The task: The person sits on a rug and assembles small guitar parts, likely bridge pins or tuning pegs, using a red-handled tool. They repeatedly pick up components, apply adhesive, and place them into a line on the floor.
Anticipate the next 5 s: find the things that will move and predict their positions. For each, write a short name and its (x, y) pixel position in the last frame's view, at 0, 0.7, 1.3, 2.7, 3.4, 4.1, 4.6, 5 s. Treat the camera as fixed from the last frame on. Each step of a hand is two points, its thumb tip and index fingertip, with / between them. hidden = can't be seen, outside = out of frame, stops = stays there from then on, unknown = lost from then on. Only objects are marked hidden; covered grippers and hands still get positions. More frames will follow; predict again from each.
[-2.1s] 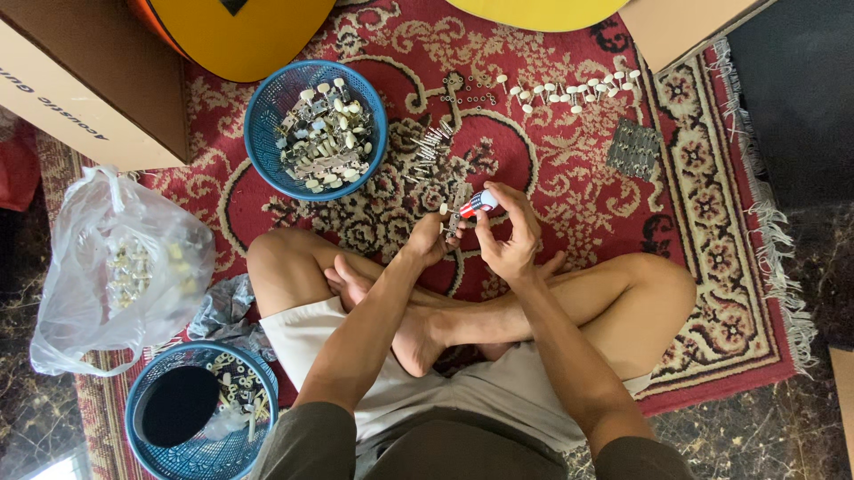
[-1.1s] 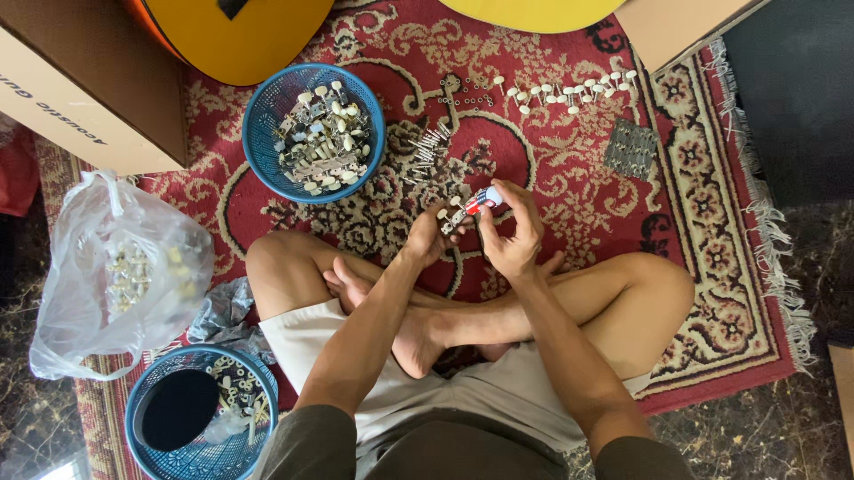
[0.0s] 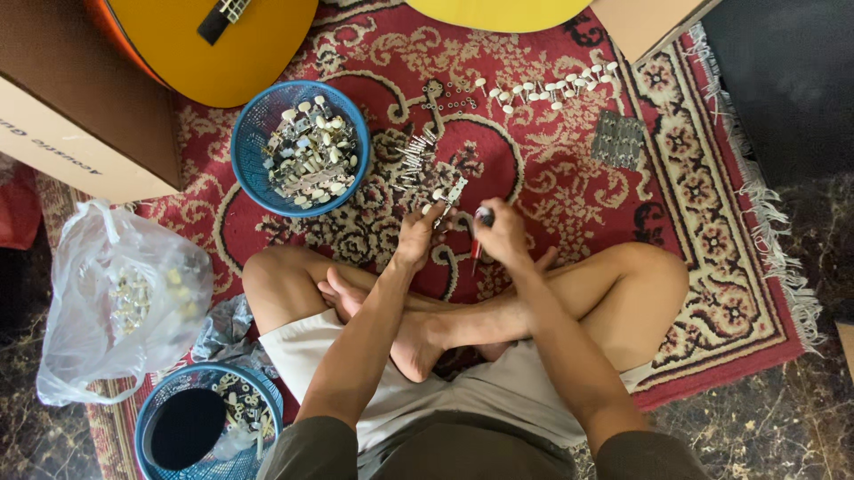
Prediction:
flag-patterned screwdriver: (480, 229) (468, 251) stops
metal guitar tuner plate: (448, 201) (448, 222) (443, 220) (392, 192) (385, 198) (438, 218) stops
left hand: (445, 201)/(448, 209) (449, 215)/(450, 222) (445, 219)/(446, 230) (386, 197)/(379, 210) (382, 212)/(389, 209) (446, 220)/(449, 218) (449, 229)/(451, 226) (453, 229)/(453, 221)
right hand: (474, 222)/(478, 208) (460, 225)/(458, 225) (450, 234)/(451, 235) (450, 215)/(450, 212) (436, 210)/(427, 191) (436, 219)/(444, 210) (440, 214)/(449, 208) (446, 217)/(449, 211)

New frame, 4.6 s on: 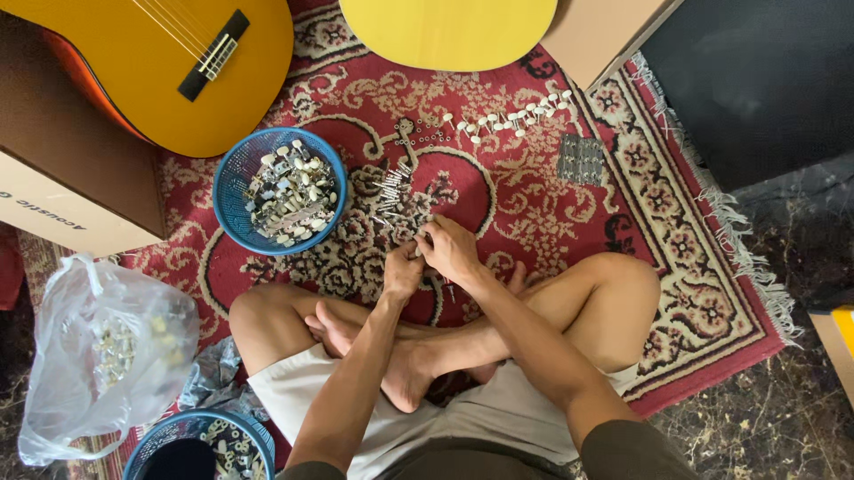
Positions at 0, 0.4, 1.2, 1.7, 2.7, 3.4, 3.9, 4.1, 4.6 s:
flag-patterned screwdriver: (448, 272) (448, 272) (448, 272) (448, 272) (448, 272) (480, 245) (438, 268) stops
metal guitar tuner plate: (419, 243) (420, 242) (427, 236) (431, 227) (411, 225) (387, 229) (389, 227) stops
tuning peg with cream knob: hidden hidden (443, 203) (545, 128) hidden hidden hidden hidden hidden
left hand: (427, 253)/(429, 250) (430, 252)/(430, 245) (433, 248)/(423, 235) (431, 242)/(428, 236) (413, 232)/(414, 233) (394, 236)/(403, 239) (405, 225)/(414, 221) (406, 226)/(415, 222) (413, 225)/(419, 227)
right hand: (417, 239)/(424, 233) (422, 242)/(424, 235) (448, 205)/(443, 199) (544, 131)/(544, 131) (467, 193)/(480, 206) (487, 256)/(466, 248) (432, 276)/(429, 254) stops

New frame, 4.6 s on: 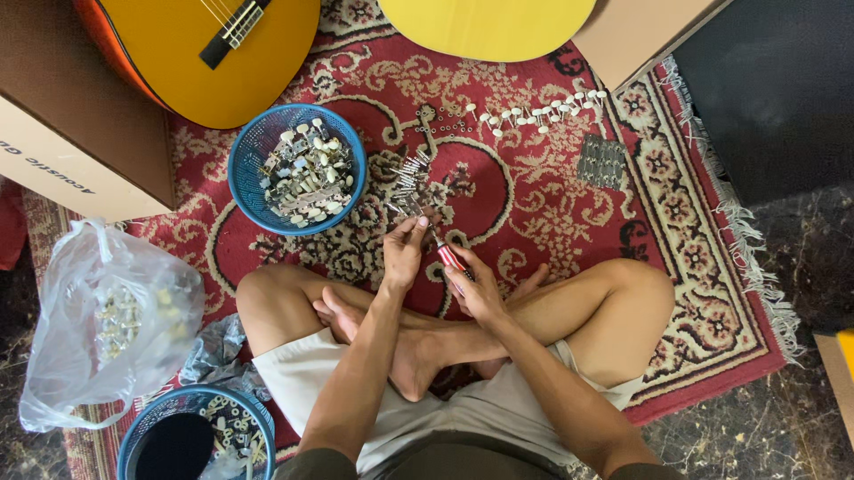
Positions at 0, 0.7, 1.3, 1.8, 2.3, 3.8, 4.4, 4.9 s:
flag-patterned screwdriver: (451, 259) (459, 262) (460, 269) (458, 268) (467, 275) (467, 274) (466, 273) (481, 257)
metal guitar tuner plate: (412, 216) (422, 219) (430, 227) (437, 228) (440, 223) (437, 222) (435, 223) (420, 219)
left hand: (432, 212)/(437, 216) (439, 220)/(447, 231) (437, 234)/(442, 246) (442, 238)/(445, 246) (448, 230)/(455, 241) (442, 234)/(449, 243) (440, 231)/(447, 247) (426, 218)/(438, 223)
right hand: (447, 265)/(445, 244) (456, 252)/(444, 240) (455, 258)/(449, 243) (451, 272)/(456, 253) (465, 262)/(456, 278) (459, 266)/(462, 270) (457, 268)/(463, 268) (483, 261)/(485, 246)

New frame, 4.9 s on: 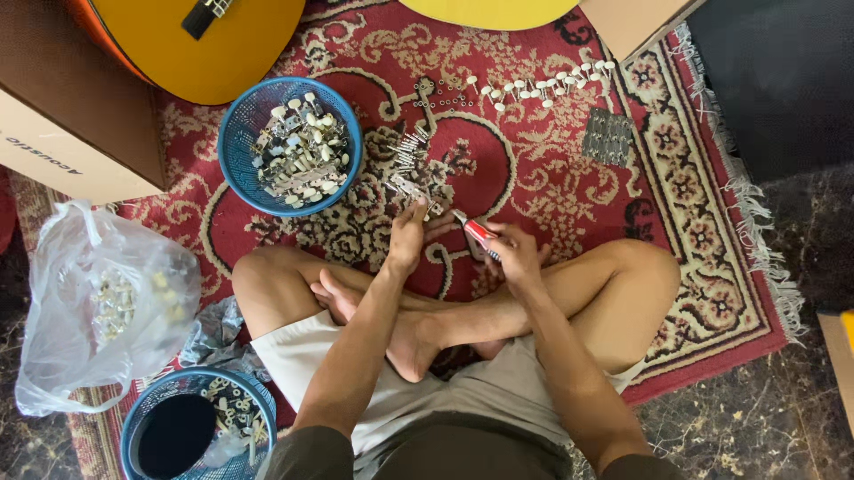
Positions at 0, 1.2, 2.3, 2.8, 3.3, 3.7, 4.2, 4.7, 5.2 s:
flag-patterned screwdriver: (482, 236) (472, 203) (465, 209) (457, 212) stops
metal guitar tuner plate: (419, 197) (435, 205) stops
left hand: (425, 197)/(438, 201) (448, 211)/(447, 223) stops
right hand: (484, 240)/(486, 225) (475, 210)/(491, 176) (476, 207)/(475, 187) (456, 215)/(464, 196) (469, 209)/(467, 191) (459, 211)/(464, 196) (468, 212)/(466, 195) (461, 208)/(467, 192) (456, 213)/(463, 196)

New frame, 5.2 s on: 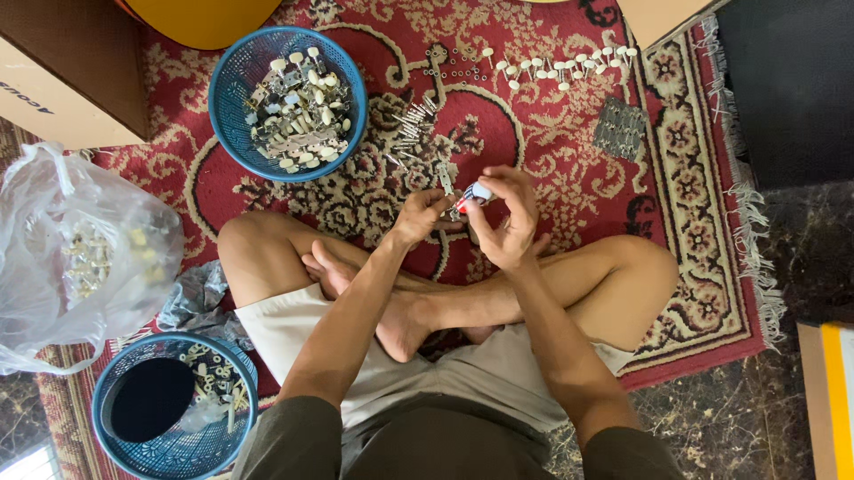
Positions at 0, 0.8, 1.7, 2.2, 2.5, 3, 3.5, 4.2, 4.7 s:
right hand: (468, 196)/(479, 179) (474, 193)/(484, 174) (476, 192)/(485, 176) (471, 197)/(482, 178) (470, 199)/(483, 177) (482, 195)/(486, 177) (474, 196)/(485, 175) (492, 192)/(506, 171) (487, 195)/(500, 172)

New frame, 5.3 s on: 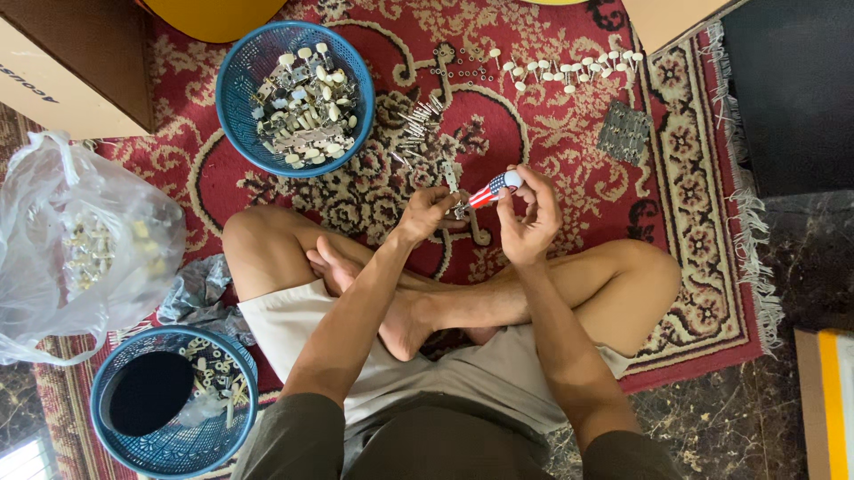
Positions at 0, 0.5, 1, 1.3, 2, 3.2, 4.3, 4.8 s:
flag-patterned screwdriver: (492, 189) (496, 188) (499, 188) (498, 188) (477, 199) (484, 197) (474, 213) (474, 212)
right hand: (504, 189)/(520, 169) (512, 187)/(528, 166) (520, 185)/(534, 165) (519, 184)/(534, 164) (486, 201)/(486, 185) (482, 201)/(500, 178) (461, 206)/(467, 201) (461, 208)/(470, 203)

